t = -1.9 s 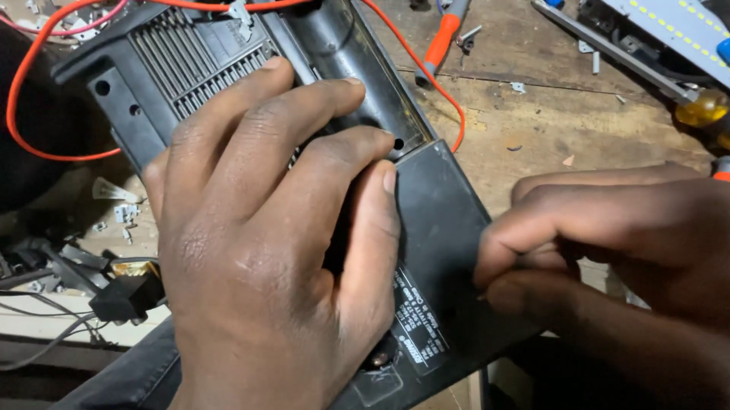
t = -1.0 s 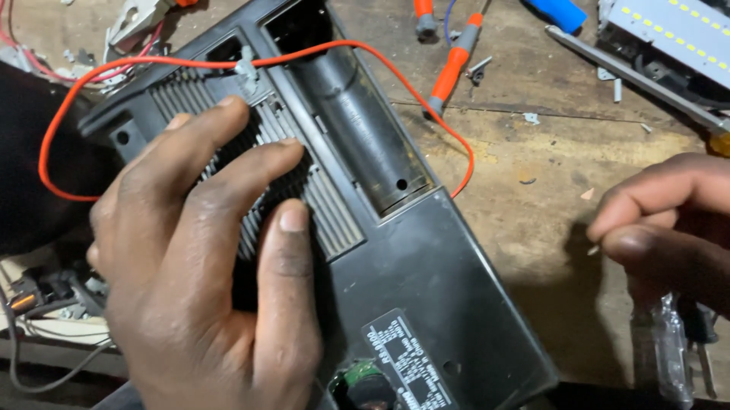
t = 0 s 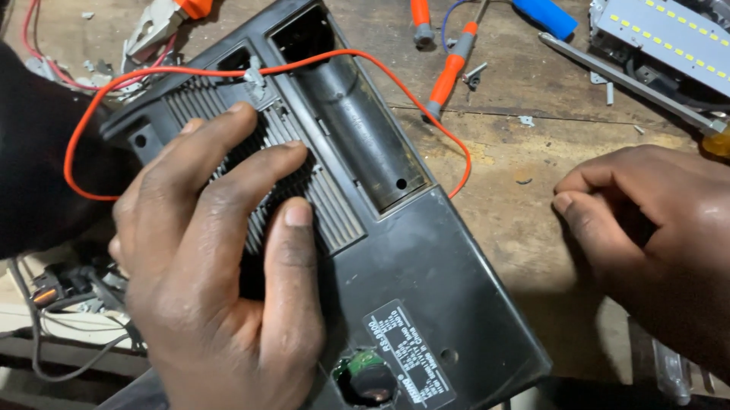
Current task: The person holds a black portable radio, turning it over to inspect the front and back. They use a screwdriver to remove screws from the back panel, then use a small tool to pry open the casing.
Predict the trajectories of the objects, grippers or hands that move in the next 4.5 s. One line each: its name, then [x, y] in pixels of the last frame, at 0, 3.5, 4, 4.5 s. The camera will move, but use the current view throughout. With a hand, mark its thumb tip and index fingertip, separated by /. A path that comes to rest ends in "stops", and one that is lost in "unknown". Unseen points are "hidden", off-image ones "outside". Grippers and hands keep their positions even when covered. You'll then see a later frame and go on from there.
black portable radio: [340, 233] [323, 264] [324, 261] [333, 269]
left hand: [294, 197]/[293, 153] [301, 234]/[289, 191] [301, 235]/[291, 189] [311, 244]/[296, 196]

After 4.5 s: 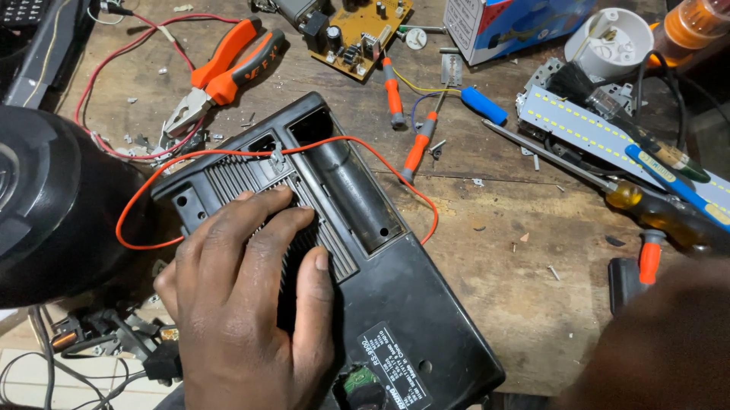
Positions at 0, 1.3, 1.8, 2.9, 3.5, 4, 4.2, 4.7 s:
black portable radio: [336, 269] [333, 258] [335, 263] [362, 222] [418, 215] [449, 202] [430, 194] [449, 190]
clear-handled tester screwdriver: hidden [478, 308] [533, 344] [509, 281] [529, 280] [540, 264] [535, 279] [593, 276]
left hand: [321, 250]/[311, 215] [410, 283]/[421, 303] [417, 303]/[421, 309] [442, 349]/[431, 206] [461, 328]/[441, 200] [465, 309]/[448, 166] [451, 314]/[437, 144] [463, 303]/[464, 154]
right hand: [670, 342]/[629, 314] [465, 347]/[420, 254] [465, 387]/[459, 375] [510, 310]/[485, 293] [561, 317]/[528, 310] [531, 277]/[505, 276] [515, 268]/[490, 261] [570, 235]/[550, 252]

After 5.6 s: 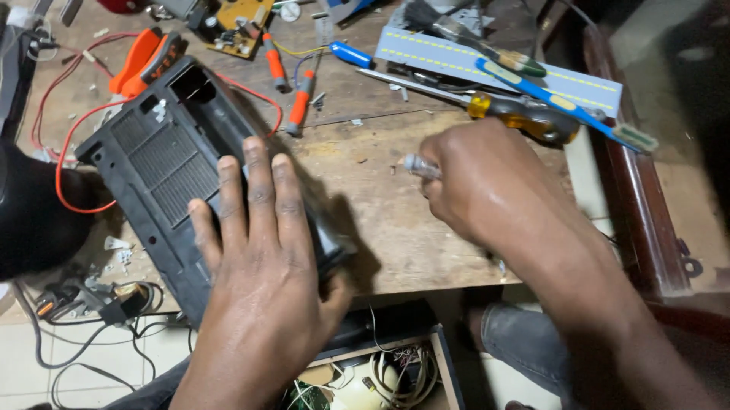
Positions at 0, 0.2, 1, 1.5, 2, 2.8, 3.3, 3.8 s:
black portable radio: [217, 194] [196, 189] [170, 222] [183, 226] [172, 223] [158, 238] [145, 228] [183, 204]
clear-handled tester screwdriver: [431, 171] [422, 178] [383, 234] [257, 370] [241, 381] [217, 397] [241, 305] [272, 317]
small silver screw: hidden hidden [310, 261] [193, 369] hidden hidden hidden hidden
left hand: [348, 276]/[280, 159] [340, 286]/[270, 164] [212, 263]/[219, 185] [192, 318]/[140, 189] [185, 321]/[129, 189] [179, 330]/[126, 204] [187, 309]/[119, 200] [219, 317]/[152, 185]
right hand: [446, 190]/[440, 203] [424, 200]/[443, 202] [339, 266]/[334, 252] [242, 375]/[222, 364] [229, 344]/[241, 372] [204, 381]/[172, 367] [228, 332]/[210, 294] [247, 294]/[302, 307]

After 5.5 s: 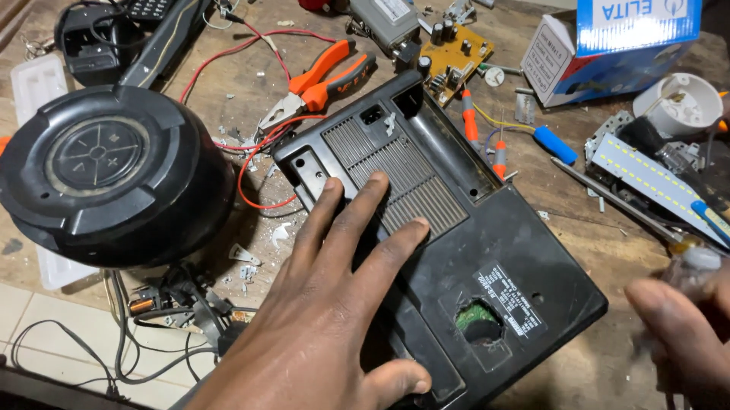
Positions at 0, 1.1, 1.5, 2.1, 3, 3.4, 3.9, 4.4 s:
black portable radio: [439, 237] [437, 179] [468, 188] [487, 195] [434, 208] [440, 202] [439, 206] [429, 220]
clear-handled tester screwdriver: [679, 290] hidden hidden hidden [575, 293] stops
orange and grey precision screwdriver: hidden [671, 247] [671, 247] [671, 247] [650, 289] outside [694, 245] [652, 245]
left hand: [419, 384]/[420, 228] [461, 340]/[458, 170] [455, 313]/[493, 177] [454, 310]/[496, 178] [485, 250]/[464, 201] [485, 252]/[465, 187] [487, 257]/[467, 190] [479, 256]/[450, 187]
right hand: [635, 289]/[659, 332] [521, 270]/[522, 189] [526, 263]/[521, 198] [523, 265]/[537, 187] [647, 253]/[658, 265] outside [687, 274]/[703, 268] [578, 253]/[577, 221]

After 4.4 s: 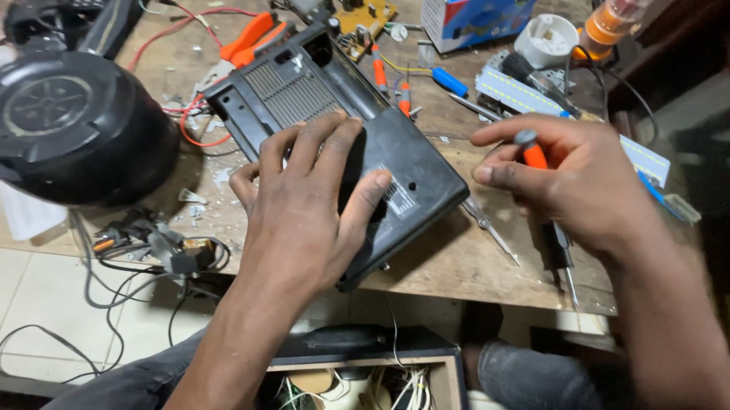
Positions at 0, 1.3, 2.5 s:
black portable radio: [340, 154] [372, 196] [392, 196]
orange and grey precision screwdriver: [536, 162] [399, 170] [426, 262]
left hand: [382, 178]/[358, 127] [295, 165]/[274, 134] [296, 213]/[287, 153]
right hand: [478, 176]/[477, 151] [356, 202]/[351, 200] [393, 279]/[356, 261]

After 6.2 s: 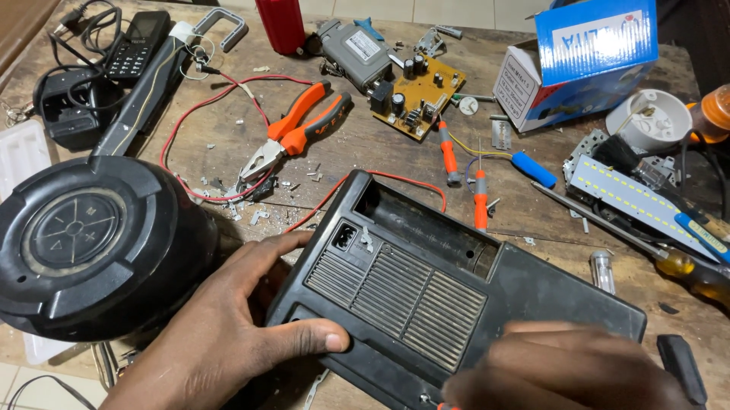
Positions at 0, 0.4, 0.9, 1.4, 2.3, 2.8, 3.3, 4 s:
black portable radio: [462, 313] [468, 320] [459, 309] [473, 304] [487, 306] [491, 312] [479, 305] [482, 301]
orange and grey precision screwdriver: hidden hidden hidden [458, 396] [453, 378] outside [455, 403] [456, 395]
left hand: [339, 337]/[315, 232] [391, 371]/[387, 309] [445, 392]/[424, 393] [461, 407]/[464, 408] [442, 378]/[462, 381] outside outside/[476, 404] [467, 394]/[467, 399]

